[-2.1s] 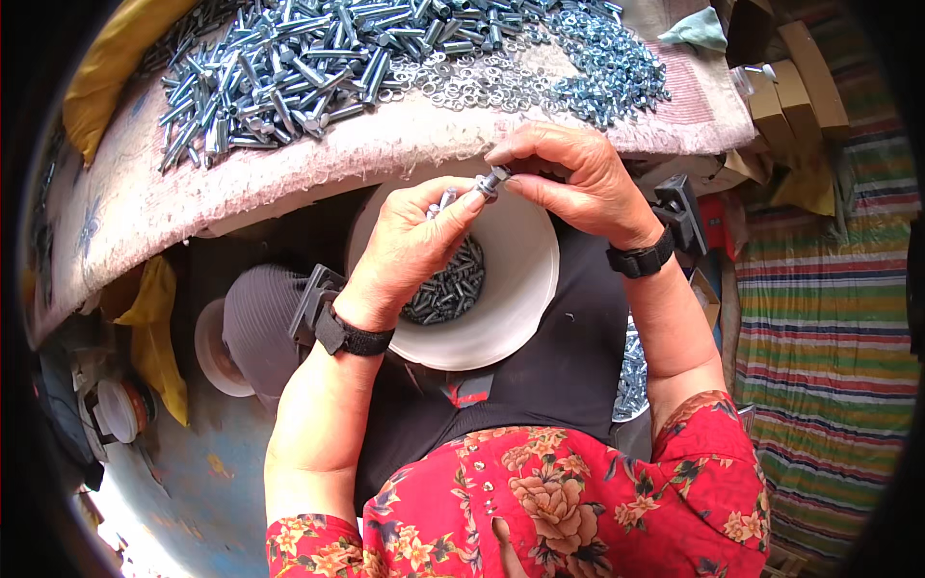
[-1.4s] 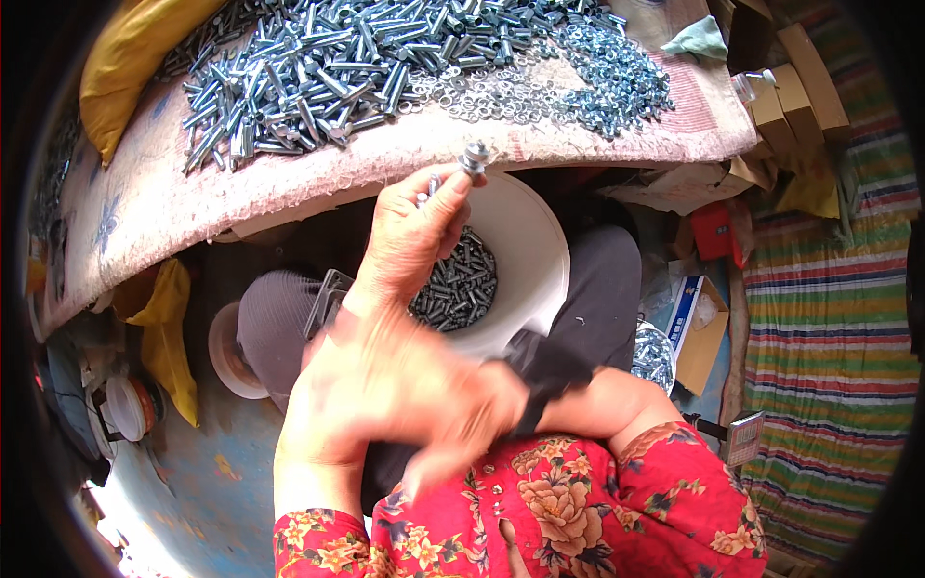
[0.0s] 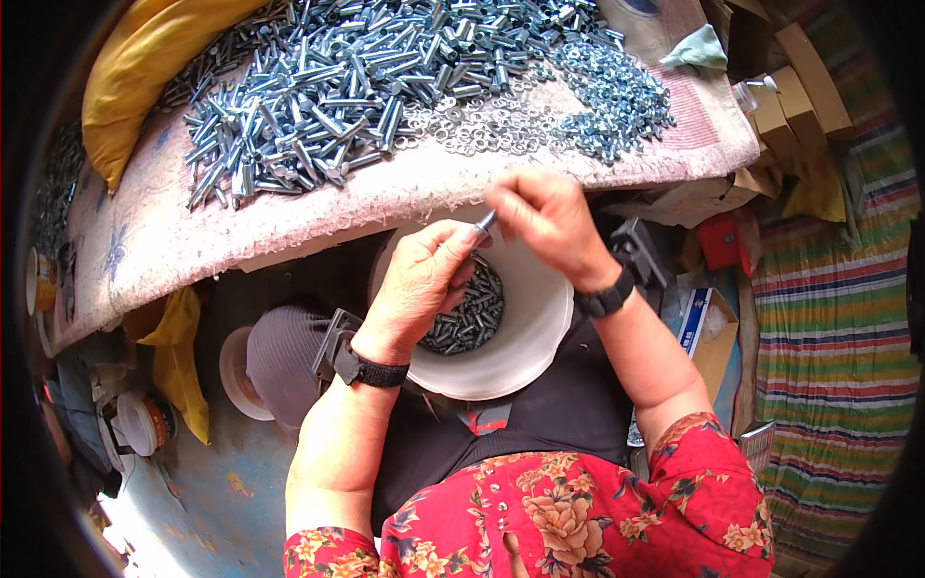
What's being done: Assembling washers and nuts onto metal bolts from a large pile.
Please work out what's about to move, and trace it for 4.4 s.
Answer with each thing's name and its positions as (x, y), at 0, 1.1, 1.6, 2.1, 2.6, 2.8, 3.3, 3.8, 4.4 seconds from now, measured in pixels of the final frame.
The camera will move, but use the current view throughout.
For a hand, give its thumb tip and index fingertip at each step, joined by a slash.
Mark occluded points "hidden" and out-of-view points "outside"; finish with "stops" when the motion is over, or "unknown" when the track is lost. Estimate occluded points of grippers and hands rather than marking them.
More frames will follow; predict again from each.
steel bolt: (481, 227) hidden (439, 190) (458, 193) (462, 186) (473, 192) (525, 243) (540, 247) (528, 220)
steel washer: hidden hidden (453, 167) (471, 174) (472, 172) (484, 179) (542, 240) (542, 246) (524, 222)
right hand: (494, 201)/(493, 204) (459, 109)/(468, 103) (458, 167)/(463, 166) (478, 177)/(489, 179) (481, 178)/(490, 184) (496, 180)/(494, 181) (550, 246)/(547, 228) (548, 255)/(550, 243) (598, 162)/(605, 153)

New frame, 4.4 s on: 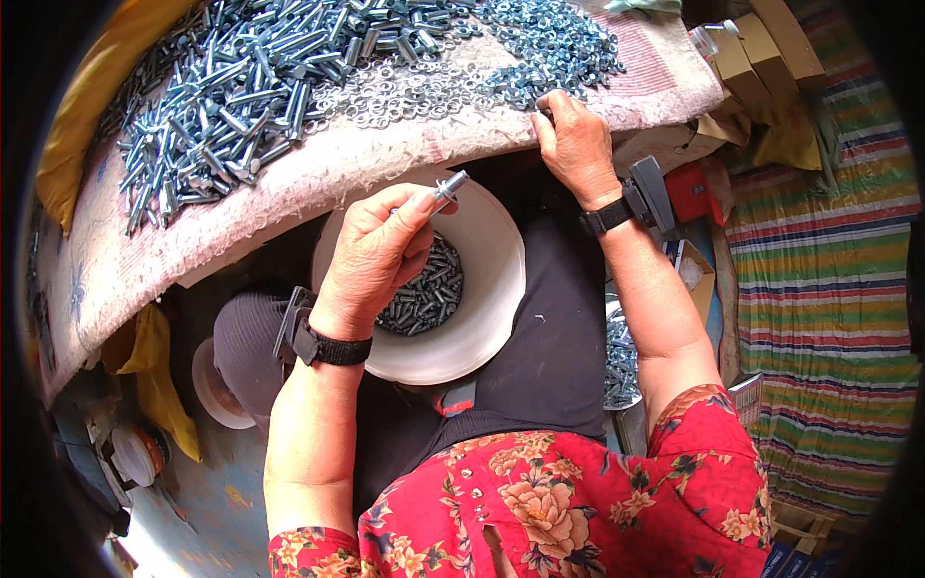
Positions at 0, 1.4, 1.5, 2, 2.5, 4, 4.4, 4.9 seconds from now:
steel bolt: (448, 188) (428, 218) (440, 222) (388, 202) (411, 252) hidden hidden hidden
steel bolt: hidden hidden hidden hidden (377, 257) (365, 205) stops
steel washer: (444, 191) (428, 218) (435, 224) (386, 204) hidden hidden hidden hidden
steel hex nut: (545, 111) (446, 208) (457, 211) (393, 195) hidden hidden hidden hidden
left hand: (430, 196)/(449, 212) (414, 233)/(424, 229) (420, 241)/(428, 235) (363, 213)/(395, 222) (350, 197)/(396, 186) (358, 212)/(375, 201) (363, 214)/(377, 204) (367, 216)/(381, 206)
right hand: (536, 116)/(543, 106) (432, 185)/(460, 205) (489, 136)/(470, 173) (412, 211)/(401, 176) (431, 210)/(458, 225) (432, 34)/(432, 28) (450, 47)/(435, 35) (422, 68)/(425, 61)

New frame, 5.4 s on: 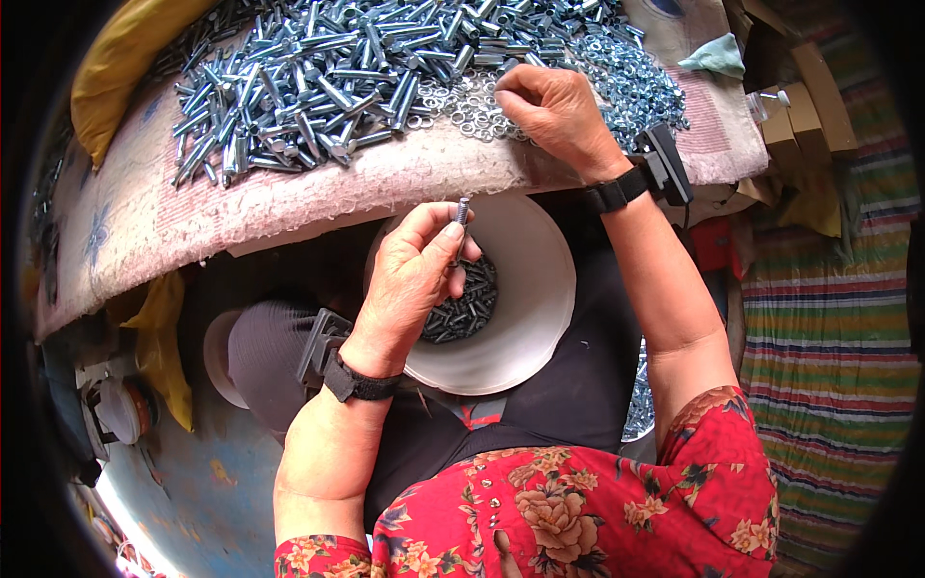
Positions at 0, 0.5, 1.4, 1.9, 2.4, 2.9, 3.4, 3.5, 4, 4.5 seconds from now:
steel bolt: (461, 215) (452, 208) (469, 195) (479, 189) (538, 237) (537, 250) (535, 260) (568, 259) (575, 308) (586, 334)
left hand: (457, 223)/(469, 218) (448, 217)/(460, 212) (454, 209)/(458, 197) (471, 202)/(487, 198) (530, 256)/(531, 252) (550, 298)/(553, 288) (535, 274)/(536, 268) (556, 275)/(554, 270) (564, 324)/(561, 316) (580, 351)/(575, 339)
right hand: (503, 91)/(501, 91) (507, 101)/(493, 95) (477, 87)/(482, 83) (492, 178)/(484, 172) (565, 232)/(543, 217) (562, 288)/(568, 289) (601, 147)/(606, 142) (626, 163)/(625, 160) (588, 303)/(586, 289) (594, 304)/(619, 305)

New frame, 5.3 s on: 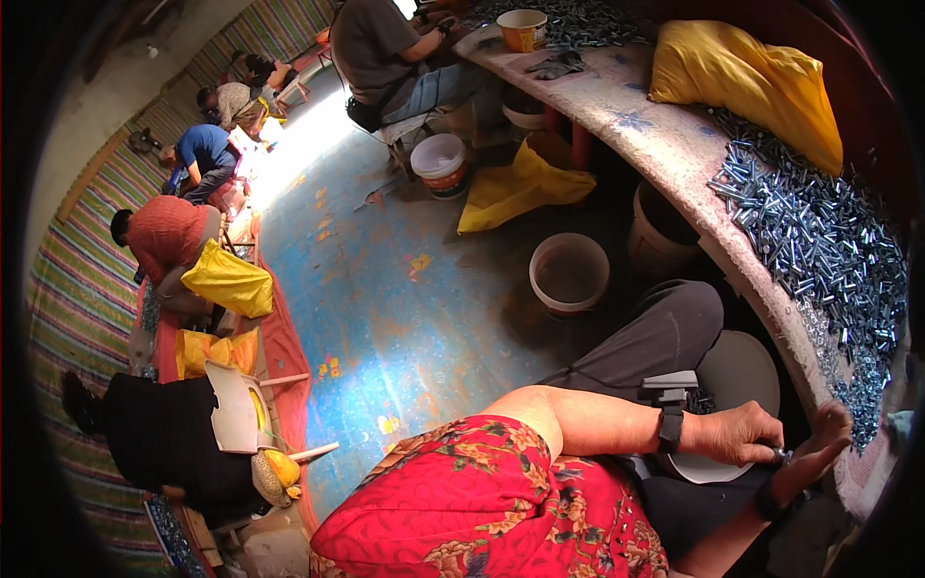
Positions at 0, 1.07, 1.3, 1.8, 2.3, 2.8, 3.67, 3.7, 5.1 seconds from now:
steel bolt: (781, 457) (743, 420) (748, 422) hidden hidden hidden hidden hidden hidden
steel bolt: hidden hidden hidden hidden hidden (803, 247) (782, 330) (779, 332) (773, 286)
left hand: (767, 459)/(771, 452) (733, 424)/(740, 416) (750, 410)/(760, 400) (792, 279)/(789, 278) (797, 281)/(793, 270) (803, 253)/(806, 256) (775, 331)/(779, 332) (773, 335)/(777, 334) (769, 289)/(772, 292)
right hand: (848, 438)/(832, 416) (754, 414)/(741, 432) (764, 419)/(751, 435) (744, 427)/(745, 435) (830, 337)/(832, 345) (833, 316)/(842, 322) (801, 327)/(802, 325) (793, 328)/(793, 327) (782, 313)/(786, 313)

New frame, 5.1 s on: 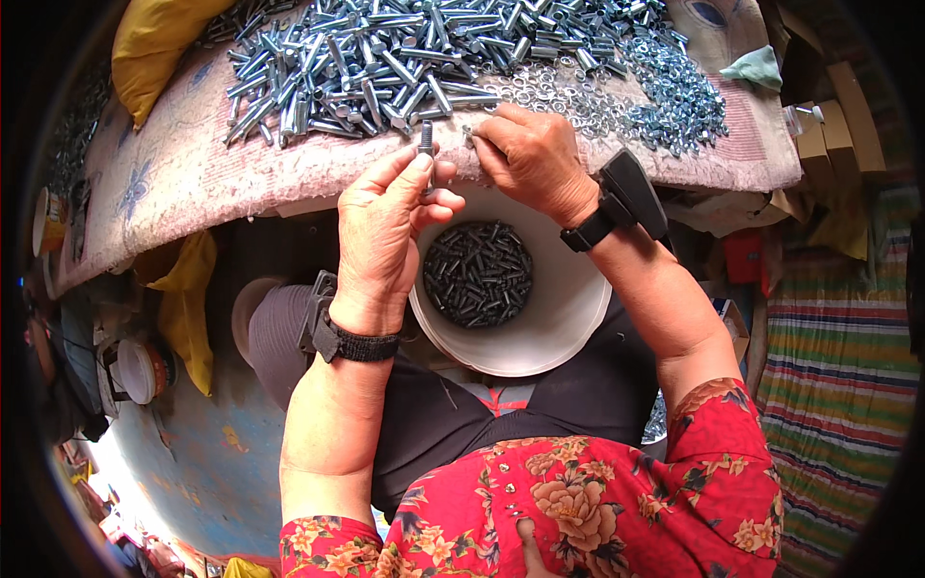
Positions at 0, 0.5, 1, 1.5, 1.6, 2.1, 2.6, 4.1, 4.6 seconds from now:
steel bolt: (426, 143) (447, 155) (550, 204) (583, 193) (582, 186) (585, 190) (577, 200) (548, 228) hidden
steel washer: hidden hidden (569, 202) (590, 194) (588, 186) (587, 194) (577, 203) hidden hidden
steel hex nut: hidden hidden hidden hidden hidden (649, 146) (593, 191) (556, 227) hidden
left hand: (423, 159)/(433, 148) (440, 174)/(451, 163) (537, 224)/(547, 200) (582, 209)/(587, 197) (578, 203)/(584, 194) (579, 202)/(582, 196) (571, 214)/(574, 208) (538, 246)/(533, 235) (568, 148)/(578, 126)
right hand: (478, 142)/(484, 136) (466, 111)/(477, 109) (578, 190)/(550, 184) (596, 196)/(584, 188) (592, 197)/(588, 185) (641, 148)/(647, 148) (596, 205)/(595, 191) (554, 238)/(562, 230) (721, 269)/(714, 266)

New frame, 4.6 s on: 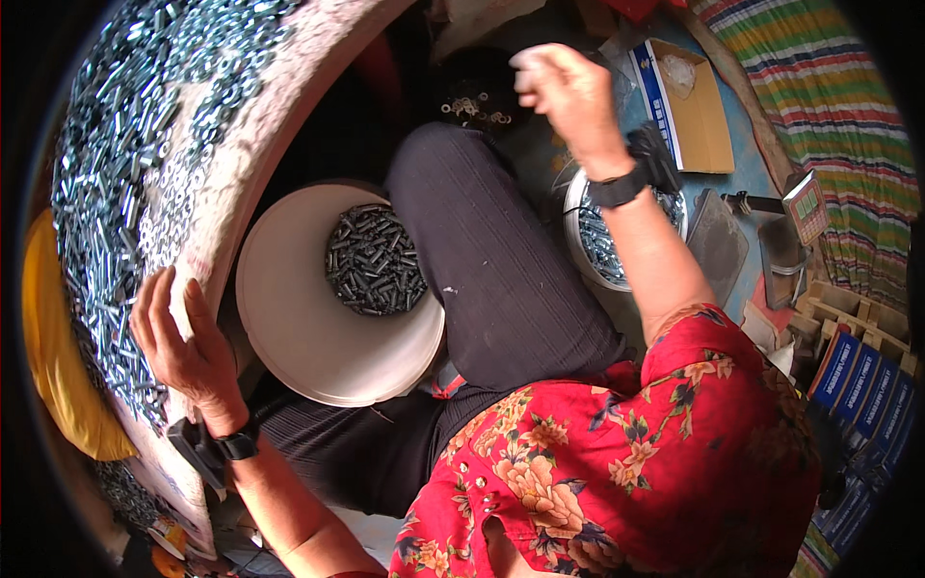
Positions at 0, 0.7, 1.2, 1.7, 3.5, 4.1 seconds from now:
handful of metal fasteners: (474, 110) (474, 110) hidden hidden hidden (165, 101)
left hand: (184, 282)/(166, 267) (191, 252)/(178, 221) (218, 247)/(189, 213) (223, 251)/(194, 212) (205, 238)/(163, 209) (220, 183)/(119, 214)
right hand: (525, 59)/(516, 64) (486, 124)/(484, 110) unknown

